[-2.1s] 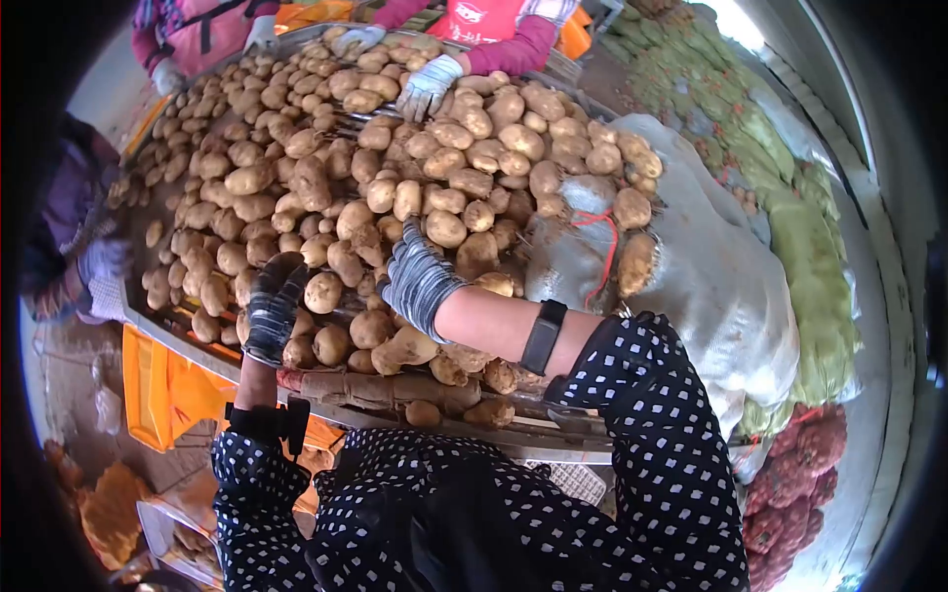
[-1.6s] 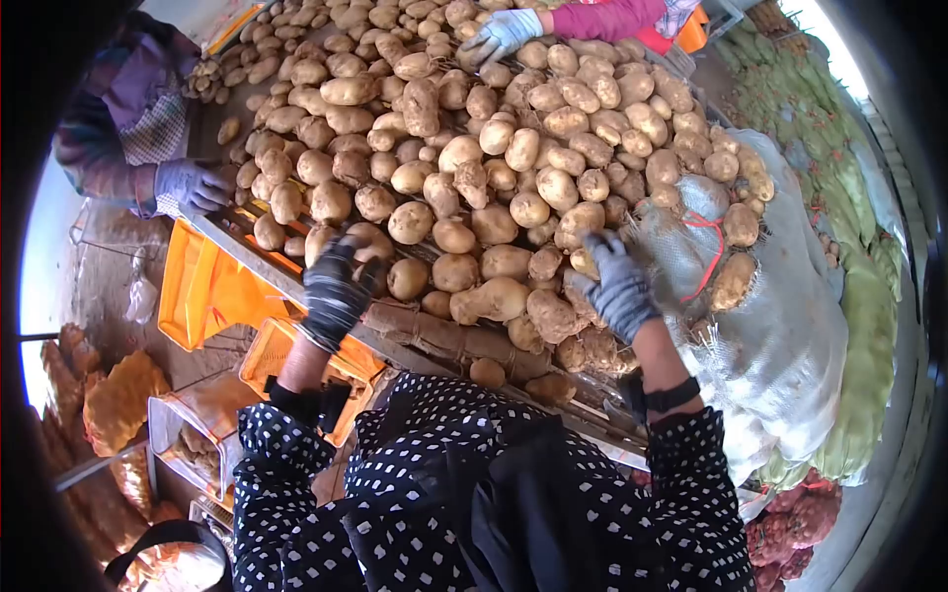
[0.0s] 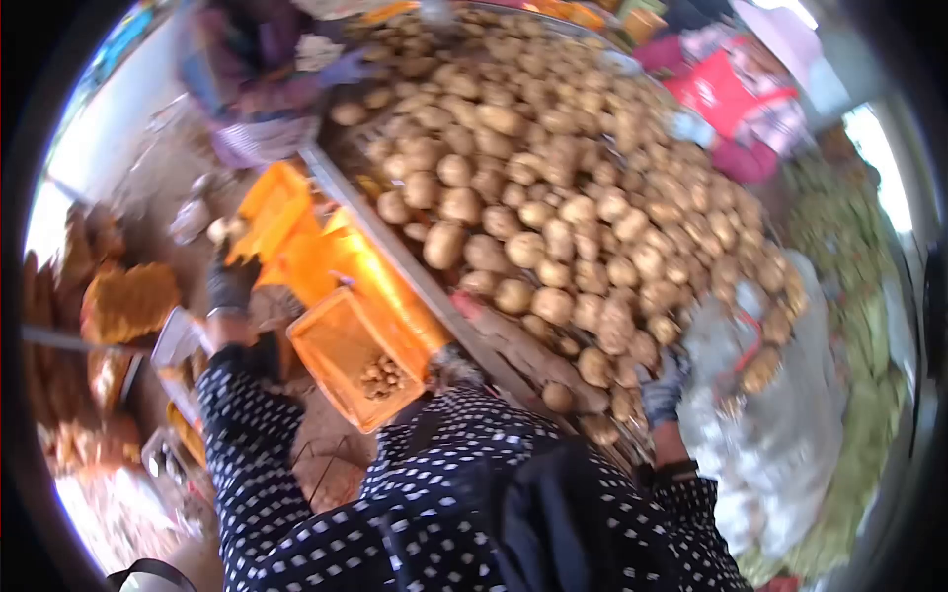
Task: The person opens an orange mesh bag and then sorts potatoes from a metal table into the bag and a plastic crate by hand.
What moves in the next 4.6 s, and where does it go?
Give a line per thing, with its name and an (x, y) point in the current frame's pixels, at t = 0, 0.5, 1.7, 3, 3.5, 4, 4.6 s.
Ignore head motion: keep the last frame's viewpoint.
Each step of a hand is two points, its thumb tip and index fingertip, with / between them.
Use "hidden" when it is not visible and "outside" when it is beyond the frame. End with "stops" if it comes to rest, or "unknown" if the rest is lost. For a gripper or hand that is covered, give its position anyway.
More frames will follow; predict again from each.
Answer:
left hand: (226, 243)/(243, 248) (510, 296)/(515, 276) (463, 224)/(514, 225) (190, 349)/(200, 342) (484, 243)/(478, 195) (434, 163)/(419, 143) (602, 171)/(590, 155)
right hand: (636, 370)/(662, 348) (626, 353)/(653, 338) (634, 311)/(634, 274) (601, 385)/(623, 344) (622, 378)/(637, 361) (639, 352)/(647, 349) (638, 349)/(648, 342)

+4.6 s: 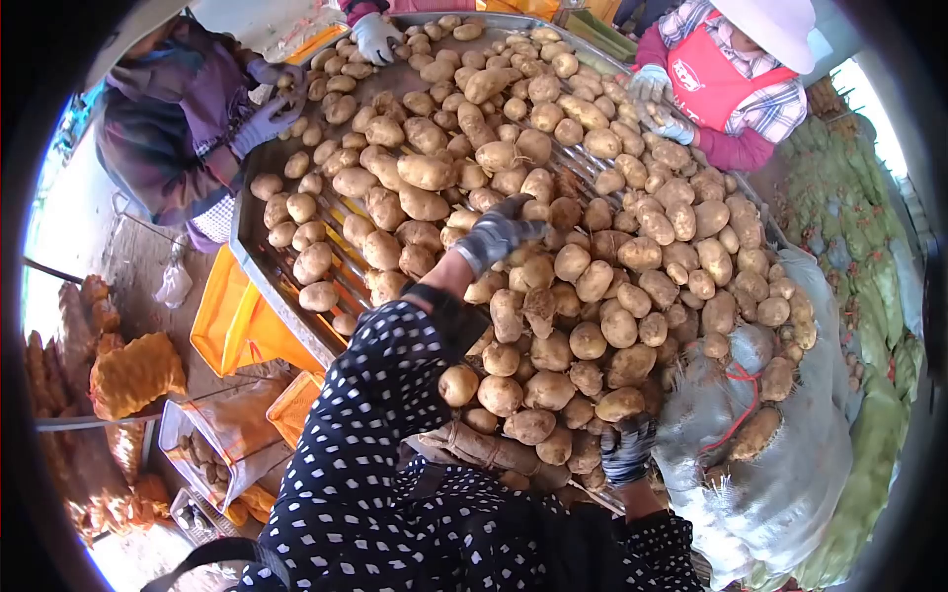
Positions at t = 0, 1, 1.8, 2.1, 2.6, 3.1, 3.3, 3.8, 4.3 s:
large potato with a knob: hidden (378, 303) (402, 283) (358, 296) (283, 391) (255, 411) (208, 375) hidden hidden
large oval potato: (381, 356) (381, 356) (381, 356) (381, 356) (381, 356) (381, 356) (381, 356) (425, 344) (354, 330)
left hand: (549, 227)/(537, 199) (305, 291)/(300, 262) (404, 309)/(412, 276) (348, 286)/(364, 263) (263, 380)/(286, 330) (234, 397)/(261, 378) (190, 369)/(203, 358) (390, 369)/(406, 345) (306, 314)/(347, 298)
right hand: (608, 428)/(619, 420) (607, 425)/(618, 425) (608, 426)/(619, 423) (606, 426)/(619, 423) (613, 420)/(627, 417) (619, 414)/(633, 405) (611, 418)/(622, 411) (610, 424)/(622, 421) (609, 425)/(621, 421)

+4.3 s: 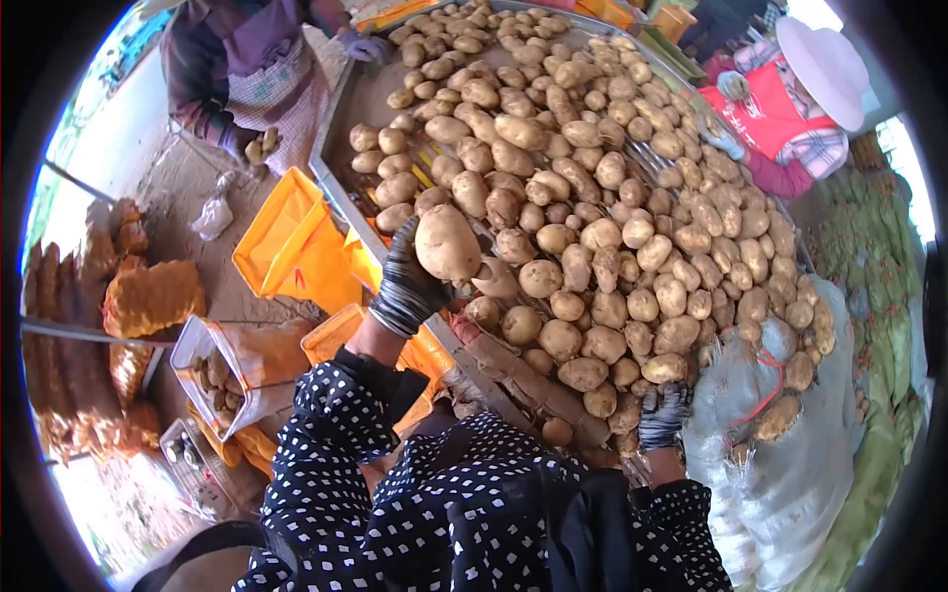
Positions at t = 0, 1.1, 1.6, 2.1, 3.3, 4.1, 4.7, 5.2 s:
small blemished potato: hidden hidden hidden hidden hidden hidden (406, 241) (299, 360)
left hand: (410, 212)/(452, 208) (515, 258)/(515, 232) (639, 379)/(670, 339) (563, 294)/(582, 274) (532, 171)/(549, 157) (578, 224)/(572, 212) (342, 214)/(414, 202) (285, 347)/(297, 346)
right hand: (650, 390)/(661, 388) (648, 390)/(662, 383) (650, 391)/(661, 385) (653, 391)/(662, 386) (651, 390)/(662, 384) (649, 392)/(661, 384) (651, 387)/(665, 381) (660, 383)/(675, 370)

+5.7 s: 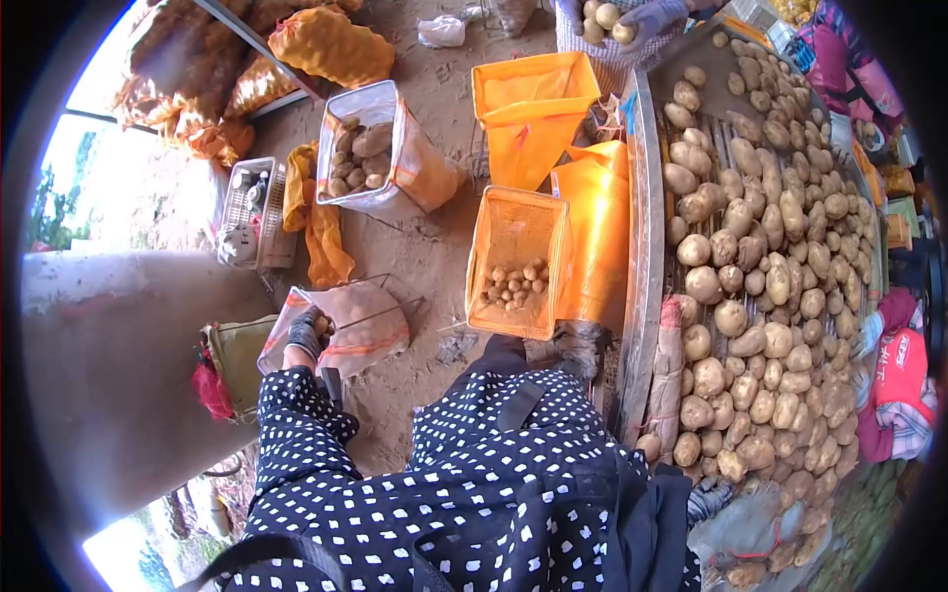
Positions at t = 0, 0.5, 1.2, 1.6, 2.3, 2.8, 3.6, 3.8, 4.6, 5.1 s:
large plump potato: hidden (724, 410) (724, 410) (724, 410) (743, 410) (752, 303) (720, 256) (761, 295) (741, 283) (537, 98)
left hand: (325, 307)/(329, 316) (428, 262)/(436, 250) (705, 399)/(720, 398) (718, 331)/(737, 325) (733, 421)/(753, 398) (750, 251)/(771, 294) (708, 212)/(731, 241) (760, 298)/(769, 265) (726, 235)/(745, 254) (527, 77)/(537, 86)
right hand: (713, 477)/(726, 479) (710, 475)/(718, 478) (712, 478)/(719, 480) (712, 478)/(718, 480) (712, 478)/(719, 479) (711, 475)/(717, 477) (709, 477)/(716, 479) (741, 462)/(746, 458) (753, 330)/(743, 331) (720, 463)/(736, 463)

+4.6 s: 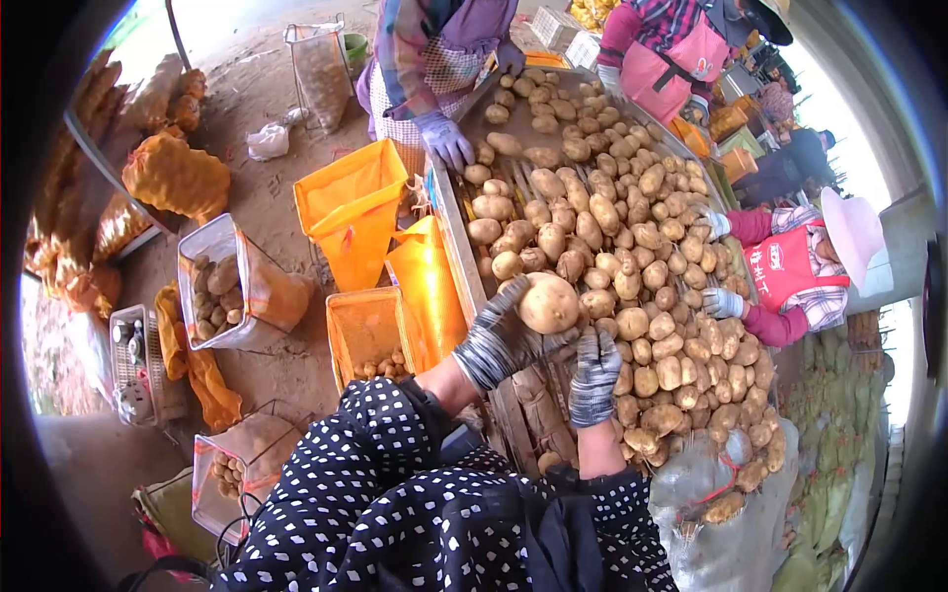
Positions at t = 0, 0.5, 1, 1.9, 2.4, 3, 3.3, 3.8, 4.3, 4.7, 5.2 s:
large plump potato: (548, 303) (346, 205) hidden hidden hidden hidden hidden hidden hidden hidden hidden
large pale potato: hidden hidden hidden hidden hidden (632, 332) (577, 333) (453, 296) hidden hidden hidden
round rough potato: hidden hidden hidden hidden hidden (644, 285) (595, 279) (446, 247) hidden hidden hidden
left hand: (516, 273)/(547, 277) (334, 188)/(345, 192) (572, 351)/(593, 331) (642, 323)/(650, 312) (632, 333)/(647, 311) (622, 311)/(640, 303) (568, 288)/(602, 298) (439, 256)/(459, 261) (545, 317)/(561, 296) (554, 307)/(576, 276) (536, 220)/(541, 196)
right hand: (582, 332)/(575, 337) (628, 444)/(645, 436) (613, 483)/(635, 472) (697, 469)/(710, 464) stops

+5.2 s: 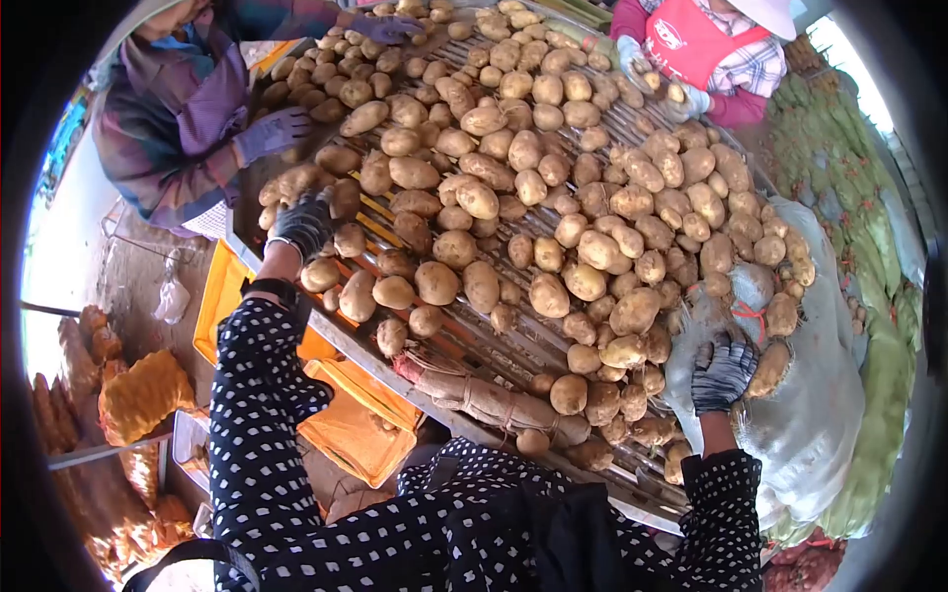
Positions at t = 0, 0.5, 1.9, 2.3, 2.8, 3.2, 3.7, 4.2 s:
large smooth oval potato: (634, 311) (634, 311) (625, 320) (435, 355) (259, 370) hidden hidden hidden
left hand: (346, 219)/(335, 190) (450, 284)/(469, 255) (619, 318)/(621, 283) (373, 318)/(436, 306) (224, 375)/(243, 358) (435, 328)/(436, 307) (588, 407)/(624, 380) (449, 327)/(451, 294)
right hand: (710, 346)/(723, 333) (709, 346)/(722, 334) (704, 348)/(718, 334) (706, 343)/(721, 331) (706, 344)/(720, 332) (706, 347)/(721, 332) (700, 356)/(720, 331) (683, 418)/(696, 391)

